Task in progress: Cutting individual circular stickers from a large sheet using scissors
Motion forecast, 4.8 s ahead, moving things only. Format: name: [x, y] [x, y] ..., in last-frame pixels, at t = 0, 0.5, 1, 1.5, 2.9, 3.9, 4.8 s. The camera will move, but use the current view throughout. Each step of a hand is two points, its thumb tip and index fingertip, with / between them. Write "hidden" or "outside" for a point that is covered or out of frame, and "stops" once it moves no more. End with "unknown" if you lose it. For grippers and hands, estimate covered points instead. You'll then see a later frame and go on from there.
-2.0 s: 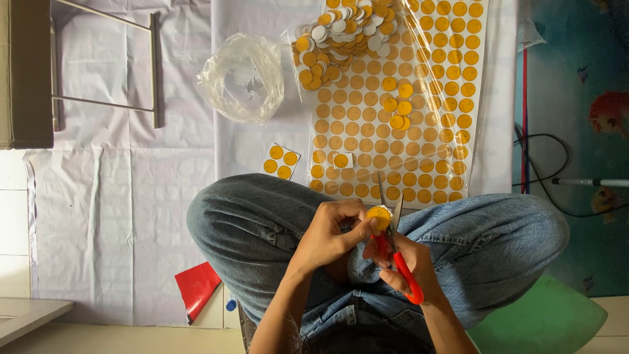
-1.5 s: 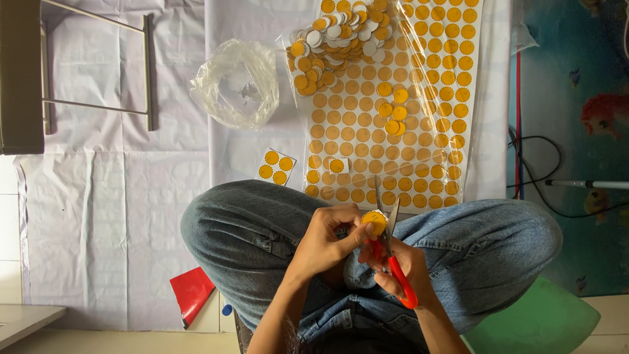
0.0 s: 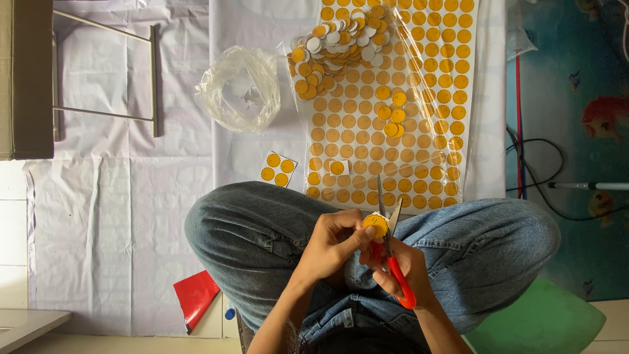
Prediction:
red-handled scissors: [389, 251] [392, 253] [390, 254] [390, 252] [372, 240] [375, 259] [376, 265]
round yellow sticker: [375, 226] [380, 229] [378, 230] [376, 226] [360, 215] [356, 231] [356, 236]
left hand: [373, 227]/[357, 244] [380, 231]/[364, 253] [377, 231]/[361, 249] [376, 231]/[364, 242] [368, 224]/[339, 235] [363, 236]/[352, 253] [361, 240]/[359, 256]
right hand: [373, 271]/[365, 254] [374, 270]/[368, 261] [372, 271]/[370, 262] [372, 271]/[370, 261] [357, 255]/[353, 232] [360, 288]/[354, 267] [366, 298]/[353, 273]

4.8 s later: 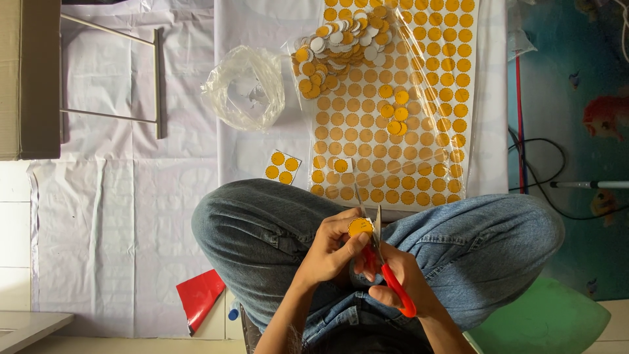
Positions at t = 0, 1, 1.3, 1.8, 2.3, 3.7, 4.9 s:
red-handled scissors: [380, 258] [382, 258] [382, 259] [382, 259] [384, 261] [386, 259] [368, 236]
round yellow sticker: [361, 229] [360, 230] [362, 230] [363, 233] [368, 233] [373, 232] [352, 209]
left hand: [366, 232]/[364, 249] [368, 234]/[367, 247] [369, 234]/[368, 247] [369, 236]/[362, 252] [375, 236]/[369, 254] [381, 235]/[376, 259] [351, 213]/[360, 228]
right hand: [371, 289]/[357, 267] [372, 286]/[364, 268] [372, 286]/[367, 272] [368, 286]/[369, 275] [368, 285]/[368, 273] [368, 280]/[372, 267] [353, 258]/[351, 244]

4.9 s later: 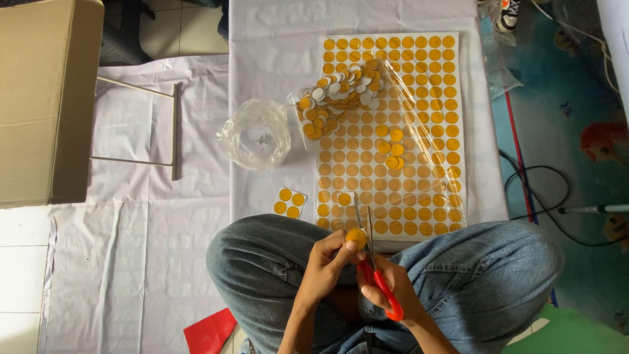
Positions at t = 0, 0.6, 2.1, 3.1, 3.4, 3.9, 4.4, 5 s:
red-handled scissors: [374, 265] [373, 239] [369, 240] [384, 257] [392, 264] [400, 269] [404, 273] [402, 278]
round yellow sticker: [356, 239] [354, 210] [354, 213] [366, 229] [373, 234] [381, 236] [384, 242] [381, 250]
left hand: [355, 243]/[364, 258] [353, 212]/[357, 226] [357, 218]/[351, 228] [370, 232]/[370, 248] [376, 236]/[375, 254] [384, 239]/[377, 259] [387, 244]/[365, 261] [384, 253]/[364, 269]
right hand: [360, 287]/[357, 274] [363, 256]/[358, 242] [356, 259]/[356, 250] [373, 283]/[366, 270] [382, 294]/[374, 278] [386, 303]/[380, 278] [391, 307]/[383, 280] [390, 310]/[376, 278]

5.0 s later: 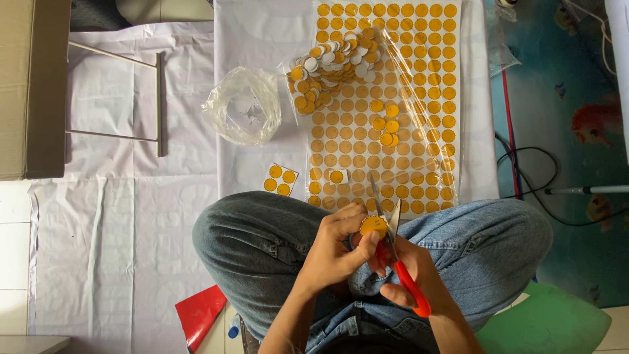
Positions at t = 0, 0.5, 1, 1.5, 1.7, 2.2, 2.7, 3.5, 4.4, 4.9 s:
left hand: [377, 230]/[356, 247] [382, 235]/[364, 250] [380, 233]/[358, 250] [376, 234]/[366, 249] [376, 235]/[359, 249] [372, 234]/[363, 248] [373, 234]/[361, 249] [377, 235]/[364, 251] [379, 233]/[374, 255] [381, 232]/[378, 254]
right hand: [381, 287]/[368, 256] [383, 290]/[371, 260] [386, 291]/[373, 264] [388, 293]/[376, 265] [386, 292]/[383, 271] [386, 292]/[385, 275] [384, 291]/[381, 271] [382, 290]/[380, 272] [379, 284]/[378, 268] [380, 282]/[377, 266]

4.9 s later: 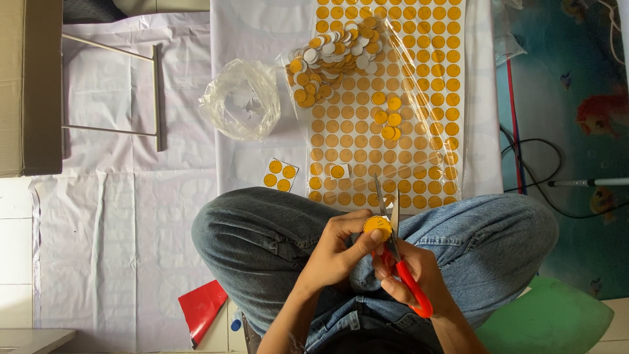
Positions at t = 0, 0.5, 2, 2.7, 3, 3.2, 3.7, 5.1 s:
red-handled scissors: [397, 254] [395, 255] [385, 260] [386, 262] [385, 261] [385, 261] [382, 258] [388, 257]
round yellow sticker: [377, 228] [373, 227] [364, 233] [363, 234] [359, 234] [358, 234] [354, 231] [373, 229]
left hand: [382, 232]/[379, 254] [373, 229]/[371, 249] [372, 235]/[361, 254] [372, 237]/[347, 254] [367, 238]/[339, 252] [366, 239]/[346, 253] [362, 235]/[338, 249] [380, 232]/[380, 248]
right hand: [381, 282]/[378, 265] [377, 282]/[373, 262] [374, 292]/[364, 268] [378, 293]/[368, 273] [377, 294]/[369, 275] [377, 294]/[367, 272] [375, 291]/[367, 271] [372, 279]/[370, 267]

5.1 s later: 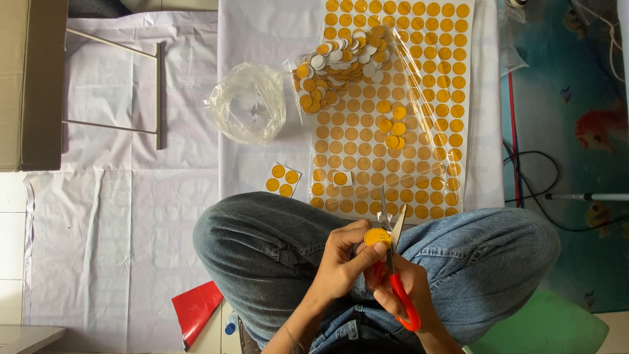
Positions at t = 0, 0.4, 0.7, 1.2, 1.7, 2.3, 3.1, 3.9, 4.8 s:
left hand: [384, 243]/[383, 259] [384, 244]/[377, 263] [377, 241]/[367, 261] [378, 245]/[369, 260] [380, 245]/[352, 261] [386, 248]/[385, 266] [375, 246]/[362, 262] [373, 247]/[371, 260] [375, 245]/[366, 264]
right hand: [374, 290]/[371, 277] [373, 290]/[375, 283] [375, 296]/[375, 289] [381, 301]/[369, 282] [377, 299]/[370, 284] [382, 298]/[376, 276] [383, 303]/[371, 278] [381, 303]/[377, 286] [375, 297]/[371, 281]

